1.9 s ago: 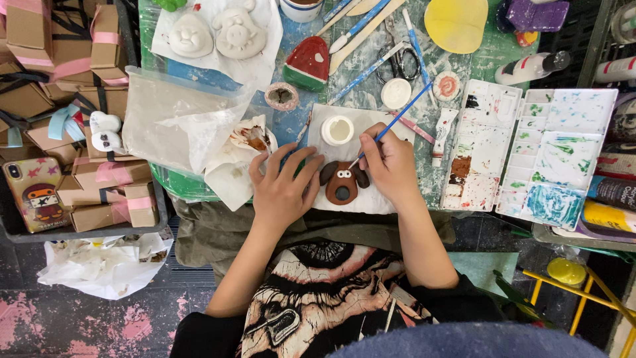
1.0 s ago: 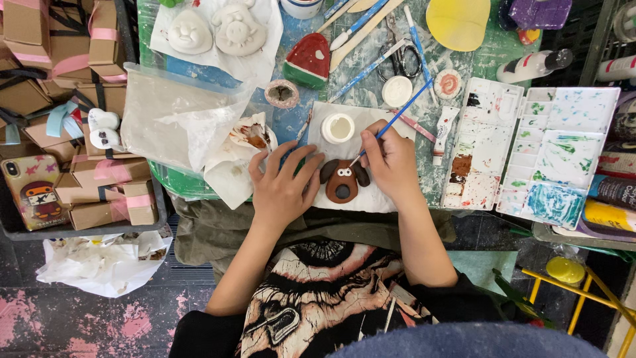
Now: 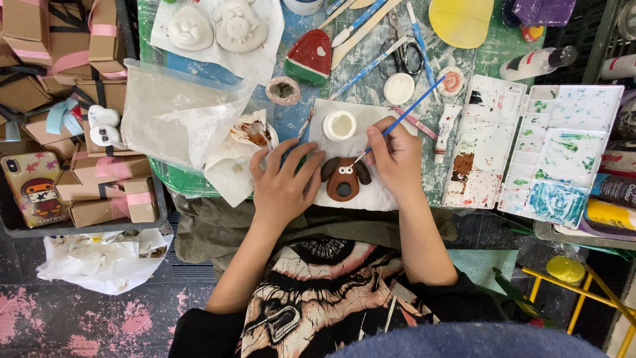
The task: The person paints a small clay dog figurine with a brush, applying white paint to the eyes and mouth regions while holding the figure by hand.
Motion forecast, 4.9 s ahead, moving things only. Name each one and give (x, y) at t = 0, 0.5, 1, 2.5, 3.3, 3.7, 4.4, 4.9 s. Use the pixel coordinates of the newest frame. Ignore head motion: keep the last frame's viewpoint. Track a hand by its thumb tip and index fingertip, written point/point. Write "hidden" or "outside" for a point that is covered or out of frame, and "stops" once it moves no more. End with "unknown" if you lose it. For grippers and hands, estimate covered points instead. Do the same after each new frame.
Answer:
thin blue paintbrush: (400, 118) (392, 116) (397, 115) (436, 158) (442, 163) (451, 163) (446, 114) (448, 115)
right hand: (369, 129)/(370, 138) (361, 130)/(363, 141) (366, 127)/(366, 139) (400, 150)/(396, 152) (421, 155)/(412, 157) (425, 145)/(423, 144) (422, 95)/(421, 96) (427, 96)/(424, 97)

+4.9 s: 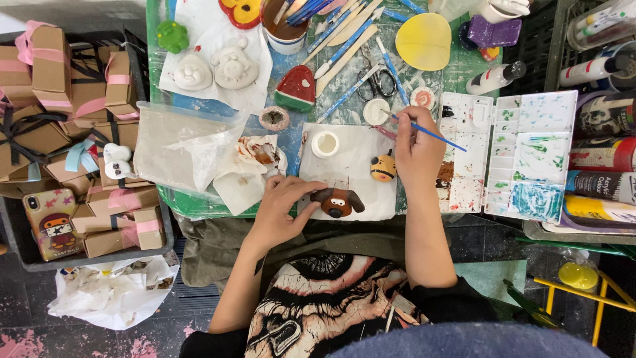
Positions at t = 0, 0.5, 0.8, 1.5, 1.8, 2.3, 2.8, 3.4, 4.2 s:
thin blue paintbrush: (425, 130) (447, 168) (416, 215) (412, 212) stops
right hand: (404, 115)/(402, 116) (426, 157)/(414, 160) (395, 208)/(385, 206) (387, 206)/(376, 205) (386, 205)/(375, 204) (390, 205)/(378, 206) (389, 205)/(377, 205) (390, 205)/(378, 206) (394, 204)/(380, 207)

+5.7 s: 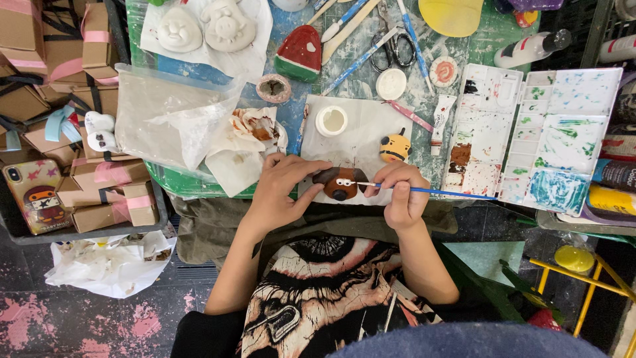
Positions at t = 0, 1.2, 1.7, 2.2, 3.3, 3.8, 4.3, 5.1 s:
thin blue paintbrush: (425, 191) (425, 192) (425, 190) (426, 188) (426, 187) (425, 187) (418, 166) (424, 165)
right hand: (403, 185)/(387, 184) (400, 186)/(386, 186) (399, 184)/(384, 182) (400, 183)/(385, 183) (400, 183)/(385, 182) (401, 182)/(387, 180) (389, 167)/(376, 172) (398, 166)/(383, 173)

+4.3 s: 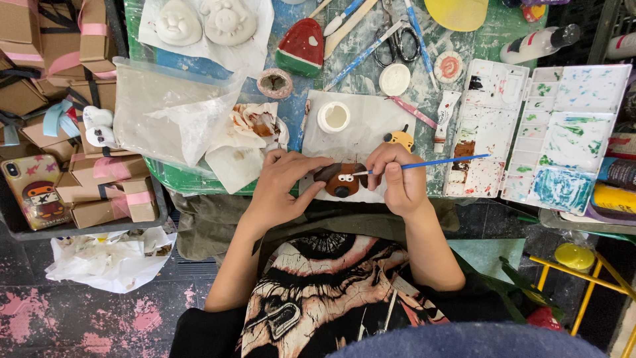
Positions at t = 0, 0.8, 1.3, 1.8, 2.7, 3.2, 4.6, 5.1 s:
thin blue paintbrush: (421, 164) (427, 163) (444, 160) (441, 178) (410, 189) (409, 187) (389, 110) (391, 110)
left hand: (321, 187)/(328, 162) (321, 186)/(328, 162) (322, 184)/(328, 160) (322, 182)/(325, 157) (289, 167)/(285, 169) (286, 169)/(284, 171) (292, 172)/(288, 169) (292, 172)/(286, 168)
right hand: (392, 165)/(378, 170) (401, 164)/(386, 171) (420, 151)/(408, 152) (416, 159)/(421, 155) (371, 175)/(379, 180) (379, 171)/(385, 175) (357, 132)/(359, 144) (359, 130)/(360, 142)

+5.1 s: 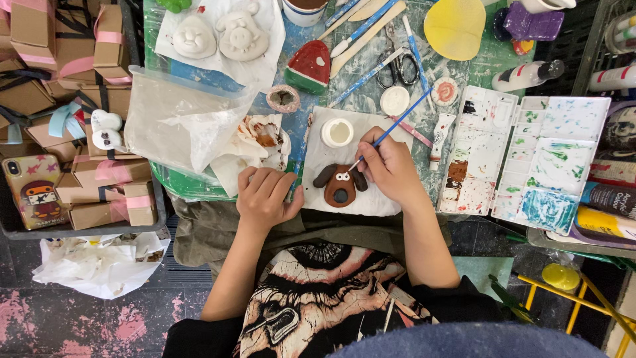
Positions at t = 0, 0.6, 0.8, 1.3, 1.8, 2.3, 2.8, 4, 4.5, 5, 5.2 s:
thin blue paintbrush: (394, 126) (395, 125) (393, 125) (394, 127) (420, 128) (449, 146) (451, 191) (402, 131) (390, 172) (406, 188) (414, 183)
small white paint bottle: (337, 133) (337, 133) (337, 133) (337, 133) (337, 133) (337, 133) (337, 133) (324, 128) (341, 143) (337, 157) (344, 165)
round white bottle cap: (395, 100) (395, 100) (395, 100) (395, 100) (395, 100) (395, 100) (395, 100) (389, 93) (361, 141) (363, 162) (369, 161)
left hand: (297, 181)/(291, 177) (297, 180)/(292, 177) (297, 180)/(292, 176) (297, 178)/(291, 176) (302, 176)/(295, 173) (297, 177)/(293, 174) (290, 172)/(291, 174) (337, 138)/(325, 104) (334, 153)/(344, 119) (345, 174)/(349, 152) (353, 187)/(356, 165)
right hand: (362, 143)/(363, 155) (364, 142)/(363, 153) (362, 144)/(361, 154) (363, 143)/(364, 153) (395, 132)/(389, 143) (428, 136)/(420, 137) (447, 163)/(452, 156) (374, 113)/(407, 106) (358, 157)/(391, 152) (371, 176)/(402, 174) (375, 173)/(403, 168)

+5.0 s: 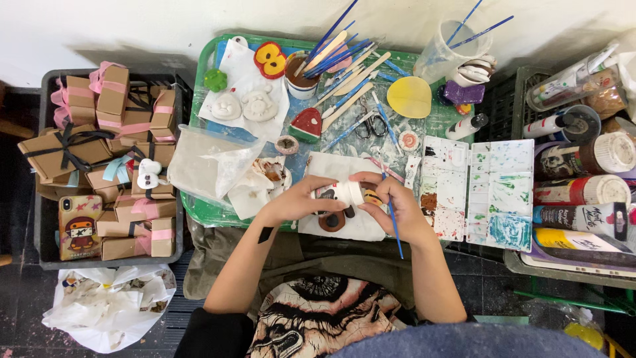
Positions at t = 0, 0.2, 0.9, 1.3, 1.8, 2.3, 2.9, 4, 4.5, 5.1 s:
thin blue paintbrush: (392, 213) (398, 208) (405, 221) (426, 207) (428, 190) (424, 199) (419, 197) (416, 206) (422, 207) (429, 210)
small white paint bottle: (334, 194) (340, 198) (343, 205) (361, 188) (364, 172) (358, 196) (367, 177) (372, 183) (348, 192) (358, 194)
round white bottle cap: (355, 193) (360, 192) (365, 201) (384, 185) (386, 162) (382, 178) (381, 165) (383, 170) (374, 186) (381, 186)
left hand: (341, 206)/(344, 191) (348, 214)/(350, 199) (359, 225)/(357, 203) (378, 198)/(376, 194) (378, 182)/(371, 169) (358, 178)/(371, 196) (379, 187)/(369, 154) (371, 190)/(374, 157) (353, 184)/(360, 204) (377, 210)/(369, 181)
right hand: (362, 205)/(386, 200) (365, 203)/(387, 196) (368, 214)/(393, 207) (390, 192)/(412, 194) (395, 172)/(414, 173) (387, 183)/(409, 182) (381, 172)/(403, 175) (382, 185)/(405, 184) (377, 202)/(407, 191) (383, 197)/(412, 192)

